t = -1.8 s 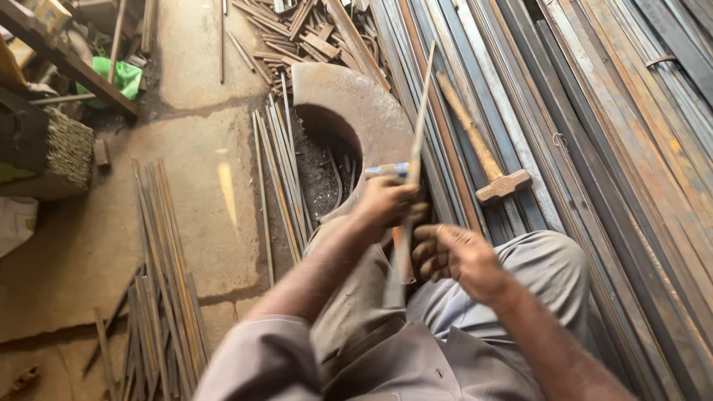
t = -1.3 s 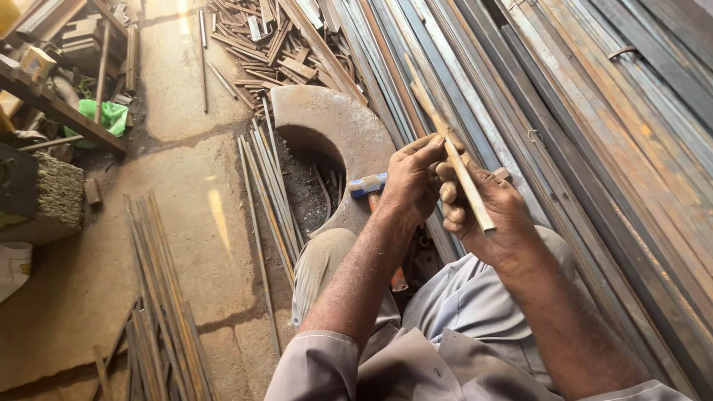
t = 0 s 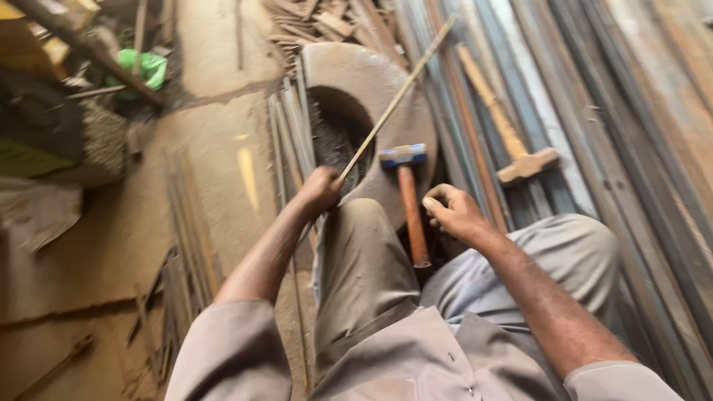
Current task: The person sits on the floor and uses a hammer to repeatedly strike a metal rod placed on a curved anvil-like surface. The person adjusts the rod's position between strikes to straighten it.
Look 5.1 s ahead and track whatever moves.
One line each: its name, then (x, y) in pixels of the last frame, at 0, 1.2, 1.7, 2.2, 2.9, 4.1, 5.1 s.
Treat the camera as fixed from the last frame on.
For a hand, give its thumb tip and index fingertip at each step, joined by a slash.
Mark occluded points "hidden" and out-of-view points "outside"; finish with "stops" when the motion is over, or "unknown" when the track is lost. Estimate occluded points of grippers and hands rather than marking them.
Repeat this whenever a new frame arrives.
blue-headed hammer with reddish handle: (409, 198) (397, 139) (405, 132) (415, 159) (406, 181) stops
thin square metal rod: (373, 134) (342, 224) (339, 230) (338, 228) (407, 133) (462, 114) (226, 241)
left hand: (347, 175)/(345, 180) (286, 329)/(290, 335) (281, 351)/(287, 358) (281, 341)/(288, 347) (401, 159)/(406, 166) (455, 108)/(466, 115) (266, 362)/(273, 375)
right hand: (419, 198)/(422, 201) (411, 164)/(420, 150) (415, 164)/(425, 153) (413, 185)/(420, 192) (438, 221)/(422, 228) (474, 190)/(463, 177) (447, 236)/(447, 223)

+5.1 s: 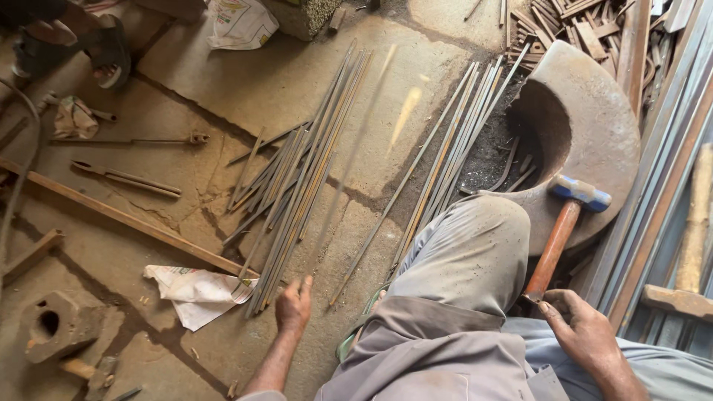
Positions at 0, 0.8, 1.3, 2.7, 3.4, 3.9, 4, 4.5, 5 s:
blue-headed hammer with reddish handle: (563, 228) (563, 228) (563, 228) (563, 228) (542, 264) (628, 232) (661, 210) (617, 199) (638, 201)
thin square metal rod: (403, 186) (425, 155) (435, 148) (500, 158) (400, 204) (386, 225) stops
left hand: (312, 272)/(306, 285) (368, 256)/(358, 252) (358, 238)/(353, 251) (370, 211)/(367, 227) (335, 206)/(316, 215) (335, 226)/(314, 234) (336, 226)/(312, 235) (331, 230)/(307, 236) (326, 230)/(308, 233)
right hand: (545, 308)/(550, 296) (645, 321)/(663, 320) (625, 314)/(640, 309) (476, 162)/(466, 160) (529, 267)/(534, 268) (610, 248)/(609, 242) (626, 237)/(645, 228) (587, 221)/(608, 218) (607, 228)/(631, 222)

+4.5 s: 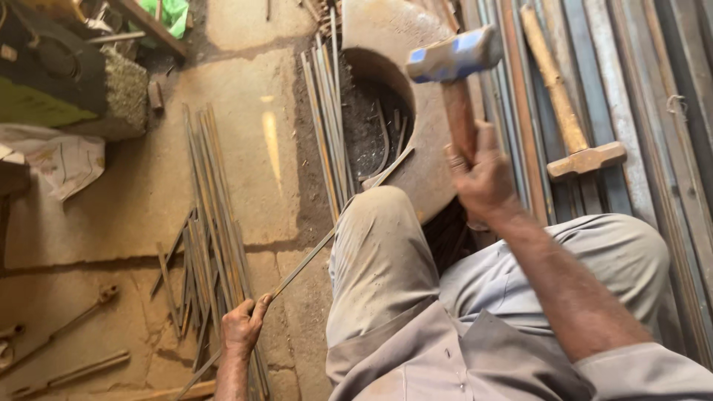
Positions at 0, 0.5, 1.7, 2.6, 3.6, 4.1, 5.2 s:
blue-headed hammer with reddish handle: (461, 117) (477, 113) (451, 184) (455, 210) (485, 137) (481, 128) (474, 194)
thin square metal rod: (295, 273) (290, 273) (24, 261) (305, 267) (307, 265) (304, 265) (334, 212)
left hand: (270, 294)/(253, 314) (266, 298)/(252, 310) (32, 261)/(75, 251) (293, 256)/(308, 259) (298, 271)/(283, 292) (297, 269)/(279, 293) (315, 242)/(306, 244)
right hand: (453, 151)/(469, 136) (466, 153)/(482, 133) (427, 195)/(448, 165) (447, 239)/(467, 223) (464, 166)/(473, 146) (457, 156)/(470, 140) (434, 203)/(449, 205)

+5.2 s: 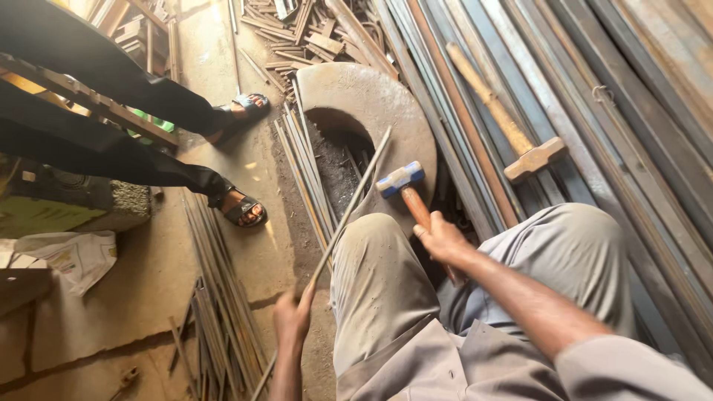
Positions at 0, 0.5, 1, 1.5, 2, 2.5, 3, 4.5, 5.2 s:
blue-headed hammer with reddish handle: (419, 212) (427, 213) (416, 251) (416, 251) (416, 251) (416, 251) (404, 220) (420, 214) (412, 219)
thin square metal rod: (326, 256) (365, 179) (424, 170) (487, 123) (491, 120) (444, 152) (383, 157) (376, 148) (475, 119)
left hand: (313, 288)/(306, 292) (332, 257)/(329, 251) (424, 185)/(430, 184) (473, 116)/(487, 119) (473, 111)/(495, 103) (439, 144)/(452, 147) (343, 244)/(346, 243) (331, 251)/(337, 263) (467, 121)/(485, 121)
right hand: (414, 227)/(430, 227) (420, 241)/(428, 219) (455, 247)/(437, 244) (526, 163)/(474, 171) (540, 149)/(498, 170) (480, 191)/(463, 213) (415, 233)/(419, 222) (411, 228)/(431, 221) (517, 166)/(478, 180)

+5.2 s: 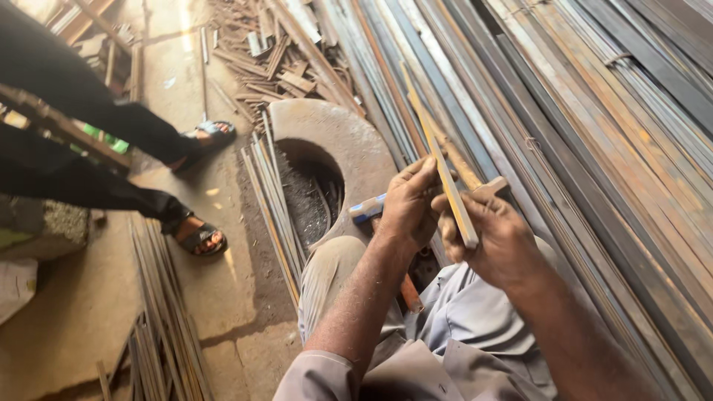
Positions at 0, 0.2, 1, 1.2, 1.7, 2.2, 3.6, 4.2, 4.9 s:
blue-headed hammer with reddish handle: (384, 239) (384, 239) (384, 239) (384, 242) (379, 224) (376, 208) (380, 237) stops
thin square metal rod: (438, 156) (441, 157) (351, 174) (346, 179) (351, 186) (356, 183) (445, 151) (445, 147) (326, 192)
left hand: (430, 158)/(445, 159) (431, 152)/(445, 154) (329, 224)/(334, 228) (300, 267)/(300, 281) (308, 290)/(315, 297) (307, 299)/(311, 302) (430, 150)/(451, 145) (433, 148)/(450, 143) (301, 253)/(298, 261)
right hand: (473, 197)/(441, 208) (474, 188)/(442, 198) (389, 250)/(392, 246) (377, 254)/(394, 232) (384, 235)/(389, 236) (380, 226)/(388, 215) (483, 183)/(446, 196) (484, 172)/(449, 194) (418, 266)/(412, 263)

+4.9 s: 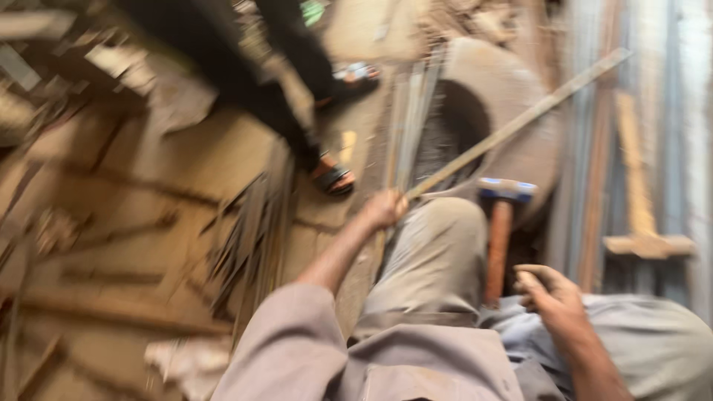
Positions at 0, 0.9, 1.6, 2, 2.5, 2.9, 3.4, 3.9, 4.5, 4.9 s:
thin square metal rod: (474, 154) (318, 301) (263, 242) (266, 237) stops
thin square metal rod: hidden hidden hidden hidden hidden (392, 178) (385, 166) (382, 164) (379, 183) (385, 162)
left hand: (415, 198)/(406, 203) outside (266, 304)/(253, 299) (375, 295)/(365, 294) (384, 286)/(377, 283) (359, 300)/(354, 293) (360, 256)/(358, 262) (357, 258)/(353, 267) (373, 280)/(373, 284) (367, 278)/(368, 277)
right hand: (525, 276)/(518, 269) (513, 185)/(525, 184) (506, 213)/(534, 199) (489, 253)/(529, 210) (492, 259)/(531, 217) (486, 259)/(528, 219) (484, 253)/(523, 220) (489, 259)/(529, 223) stops

